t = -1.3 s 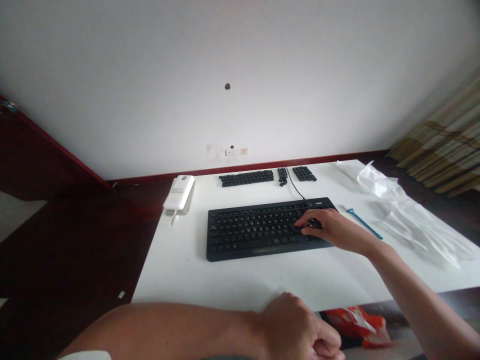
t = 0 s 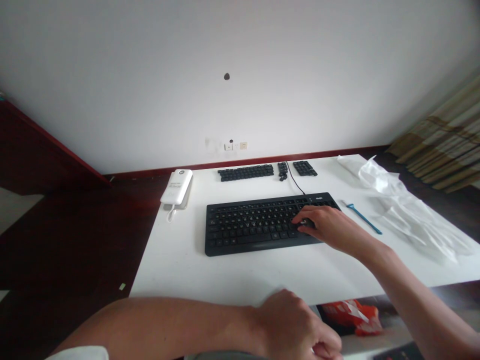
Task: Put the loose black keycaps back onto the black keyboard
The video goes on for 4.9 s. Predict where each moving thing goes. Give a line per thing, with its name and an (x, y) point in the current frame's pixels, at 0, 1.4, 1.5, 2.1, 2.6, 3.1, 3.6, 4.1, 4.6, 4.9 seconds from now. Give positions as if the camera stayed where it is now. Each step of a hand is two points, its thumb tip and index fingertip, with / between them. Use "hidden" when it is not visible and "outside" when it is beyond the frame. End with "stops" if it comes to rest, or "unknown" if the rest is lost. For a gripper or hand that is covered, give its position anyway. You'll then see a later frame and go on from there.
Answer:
handful of black keycaps: (308, 222) (329, 204) (326, 205) (317, 210) (318, 212) (313, 212) (349, 209) (315, 212) (317, 208) (303, 149)
left hand: outside/(313, 350) outside/(314, 352) outside/(314, 352) outside/(315, 352) outside/(317, 355) (342, 358)/(315, 346) (229, 190)/(216, 203) (220, 190)/(210, 200) stops
right hand: (300, 225)/(293, 224) (305, 193)/(320, 216) (301, 195)/(317, 218) (295, 201)/(307, 223) (297, 203)/(310, 225) (292, 204)/(303, 226) (323, 196)/(334, 220) (294, 203)/(306, 224) (297, 196)/(309, 217) (284, 148)/(291, 163)

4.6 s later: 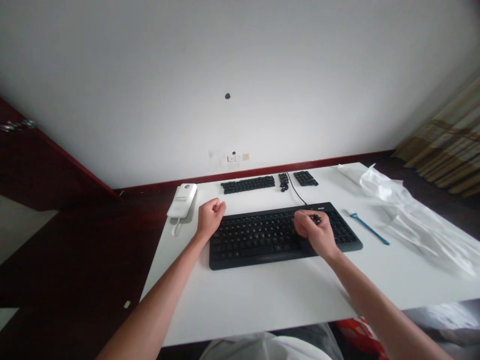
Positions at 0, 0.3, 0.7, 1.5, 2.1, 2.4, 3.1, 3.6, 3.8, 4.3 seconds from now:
handful of black keycaps: (317, 219) (298, 162) (278, 172) (274, 182) (273, 183) (280, 188) (309, 217) (308, 220) (307, 221) (305, 216)
black keycap: hidden hidden (271, 184) (270, 191) (270, 193) (275, 200) (295, 227) stops
right hand: (296, 208)/(310, 228) (280, 162)/(289, 176) (273, 177)/(274, 179) (274, 189)/(273, 188) (275, 195)/(271, 191) (280, 203)/(275, 201) (296, 227)/(294, 225) (299, 228)/(294, 227) (301, 228)/(295, 227) (299, 231)/(297, 229)

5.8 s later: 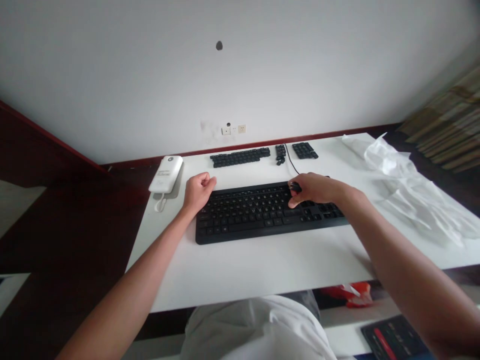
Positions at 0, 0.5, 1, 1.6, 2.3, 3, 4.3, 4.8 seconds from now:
handful of black keycaps: (295, 187) (290, 186) (301, 169) (302, 165) (287, 180) (284, 182) hidden (340, 149)
left hand: (215, 180)/(203, 189) (217, 180)/(205, 189) (239, 194)/(238, 199) (292, 235)/(300, 216) (291, 233)/(300, 216) (293, 233)/(301, 214) (296, 234)/(304, 214) (270, 174)/(271, 155)
right hand: (292, 205)/(299, 197) (291, 206)/(295, 196) (284, 180)/(300, 177) (285, 168)/(298, 171) (275, 185)/(284, 186) (274, 186)/(281, 185) unknown

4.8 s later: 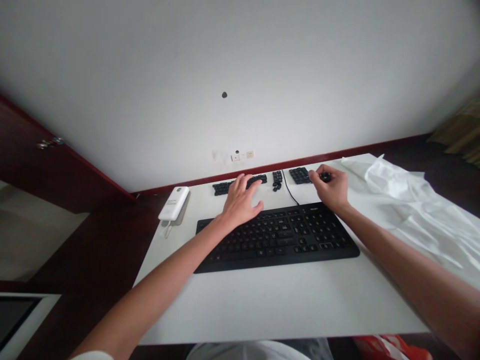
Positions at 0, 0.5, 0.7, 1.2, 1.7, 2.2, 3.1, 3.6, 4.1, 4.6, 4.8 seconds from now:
handful of black keycaps: (325, 177) (323, 178) (322, 177) (319, 180) (318, 180) (316, 181) (313, 182) stops
black keycap: (257, 188) (260, 190) (261, 191) (273, 209) (280, 219) (276, 225) (274, 222) (269, 220) (280, 224) (285, 227) (286, 227)
left hand: (262, 202)/(262, 183) (264, 193)/(265, 182) (262, 197)/(264, 191) (272, 208)/(275, 208) (275, 219)/(287, 218) (275, 229)/(280, 226) (274, 224)/(277, 223) (272, 223)/(274, 223) (281, 227)/(286, 225) (285, 227)/(291, 227) (285, 228)/(291, 227)
right hand: (311, 172)/(318, 182) (309, 173)/(316, 183) (308, 173)/(316, 183) (304, 175)/(311, 185) (303, 177)/(308, 185) (302, 178)/(309, 186) (299, 179)/(306, 187) stops

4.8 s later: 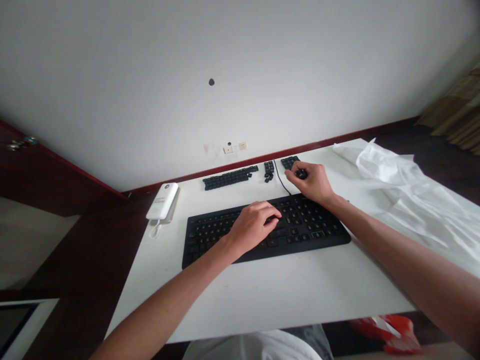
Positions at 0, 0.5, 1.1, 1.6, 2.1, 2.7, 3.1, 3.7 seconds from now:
handful of black keycaps: (301, 174) (299, 176) (299, 177) (304, 171) (298, 195) (285, 196) (281, 200) (280, 200)
left hand: (277, 219)/(283, 218) (278, 219)/(281, 220) (278, 219)/(282, 221) (279, 220)/(283, 220) (276, 224)/(278, 215) (274, 220)/(272, 214) (274, 219)/(273, 213) (274, 219)/(274, 209)
right hand: (288, 172)/(297, 179) (284, 175)/(294, 182) (284, 176)/(294, 183) (286, 171)/(298, 180) (280, 179)/(296, 190) (266, 196)/(283, 210) (263, 199)/(280, 216) (262, 200)/(278, 218)

